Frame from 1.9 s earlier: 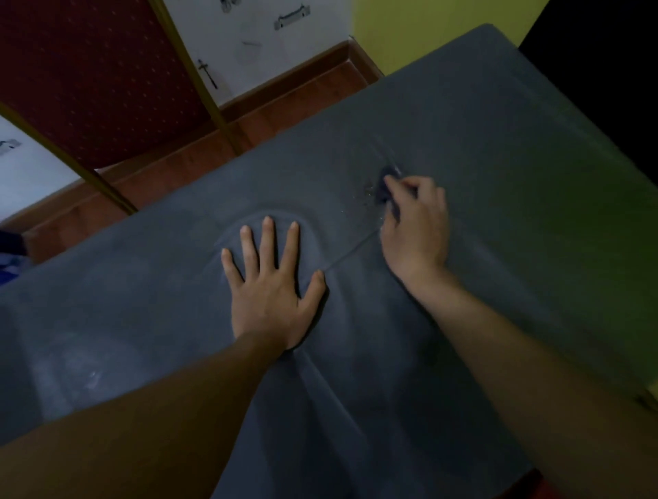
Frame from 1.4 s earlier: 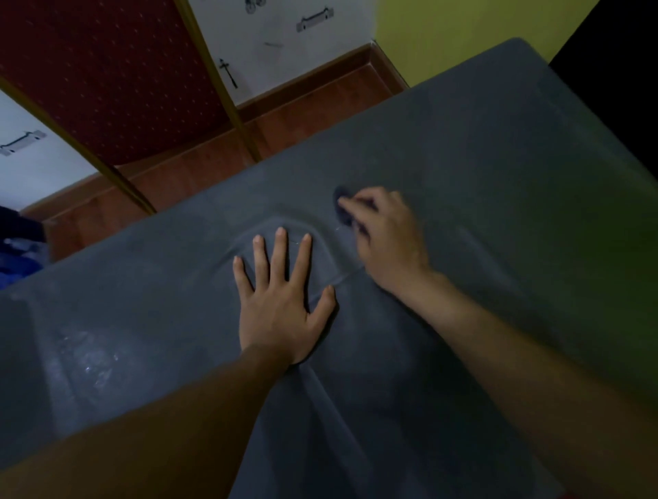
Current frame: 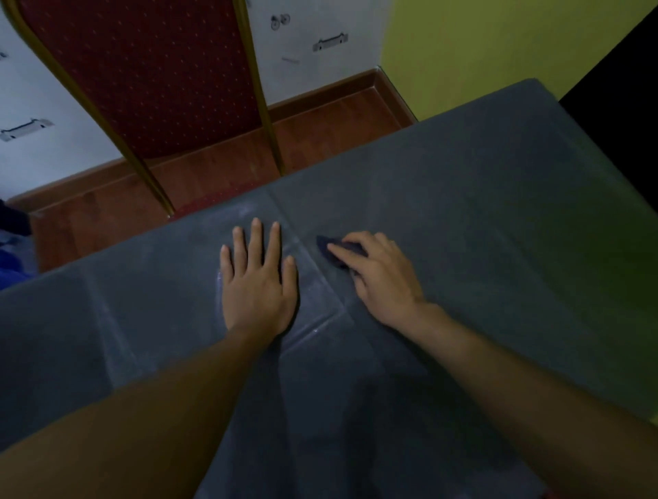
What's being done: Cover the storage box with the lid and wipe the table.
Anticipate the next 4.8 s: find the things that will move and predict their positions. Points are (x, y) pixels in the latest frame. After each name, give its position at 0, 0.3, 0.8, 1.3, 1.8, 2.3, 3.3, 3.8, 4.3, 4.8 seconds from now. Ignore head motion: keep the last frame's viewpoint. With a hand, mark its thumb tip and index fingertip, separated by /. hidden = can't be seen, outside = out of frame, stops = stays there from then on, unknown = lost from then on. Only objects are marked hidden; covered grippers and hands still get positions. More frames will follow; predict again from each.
small dark blue wiping cloth: (337, 249) (353, 199) (300, 198) (327, 192) (395, 176) (407, 134) (467, 164) (510, 212) (535, 267) (548, 295)
left hand: (287, 256)/(269, 223) (289, 254)/(269, 222) (291, 255)/(270, 222) (294, 256)/(277, 223) (355, 222)/(332, 192) (366, 218)/(335, 187) (369, 217)/(338, 188) (414, 238)/(412, 210) (471, 269)/(455, 229) (477, 272)/(471, 237)
right hand: (359, 268)/(334, 245) (358, 223)/(352, 196) (315, 216)/(301, 196) (349, 210)/(329, 193) (415, 191)/(396, 175) (417, 148)/(400, 131) (480, 181)/(462, 165) (513, 241)/(505, 212) (534, 298)/(530, 264) (550, 327)/(544, 292)

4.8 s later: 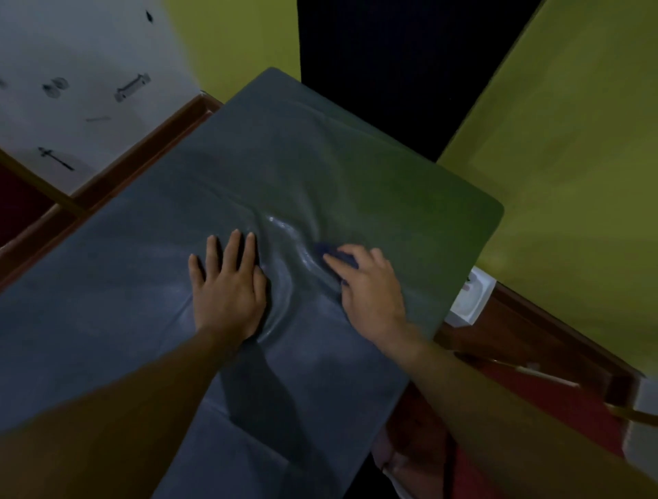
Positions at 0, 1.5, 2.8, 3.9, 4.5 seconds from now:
small dark blue wiping cloth: (333, 255) (376, 186) (318, 144) (237, 157) (223, 131)
left hand: (257, 267)/(247, 235) (316, 237)/(288, 204) (255, 222)/(225, 194) (256, 222)/(226, 195) (257, 225)/(227, 199)
right hand: (348, 281)/(328, 254) (387, 206)/(373, 186) (325, 161)/(311, 142) (252, 169)/(234, 160) (239, 135)/(220, 134)

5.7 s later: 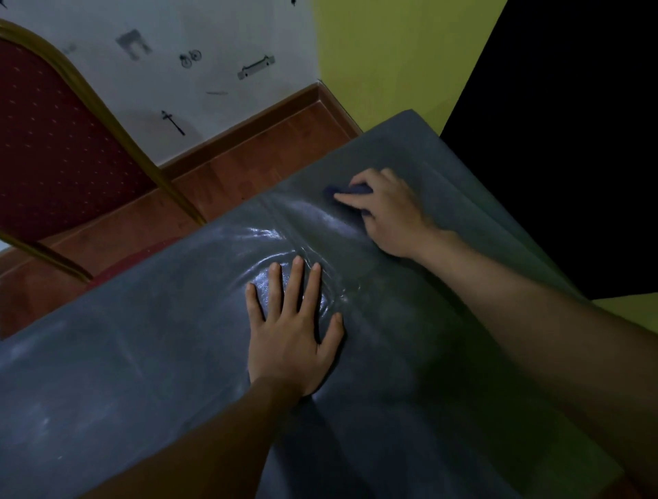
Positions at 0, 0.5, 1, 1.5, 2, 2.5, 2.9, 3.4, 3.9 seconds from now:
small dark blue wiping cloth: (345, 193) (406, 231) (324, 306) (228, 367) (241, 379) (343, 364) (406, 380) (485, 348) (504, 309)
left hand: (337, 313)/(312, 267) (334, 315)/(301, 267) (230, 371)/(216, 327) (172, 416)/(164, 368) (177, 417)/(174, 368) (220, 414)/(214, 363) (340, 397)/(334, 346) (380, 396)/(362, 341) (378, 394)/(361, 340)
right hand: (365, 208)/(340, 196) (418, 255)/(402, 230) (330, 337)/(315, 303) (248, 392)/(223, 364) (268, 396)/(236, 376) (364, 393)/(339, 360) (424, 412)/(404, 377) (492, 382)/(478, 343) (501, 339)/(499, 302)

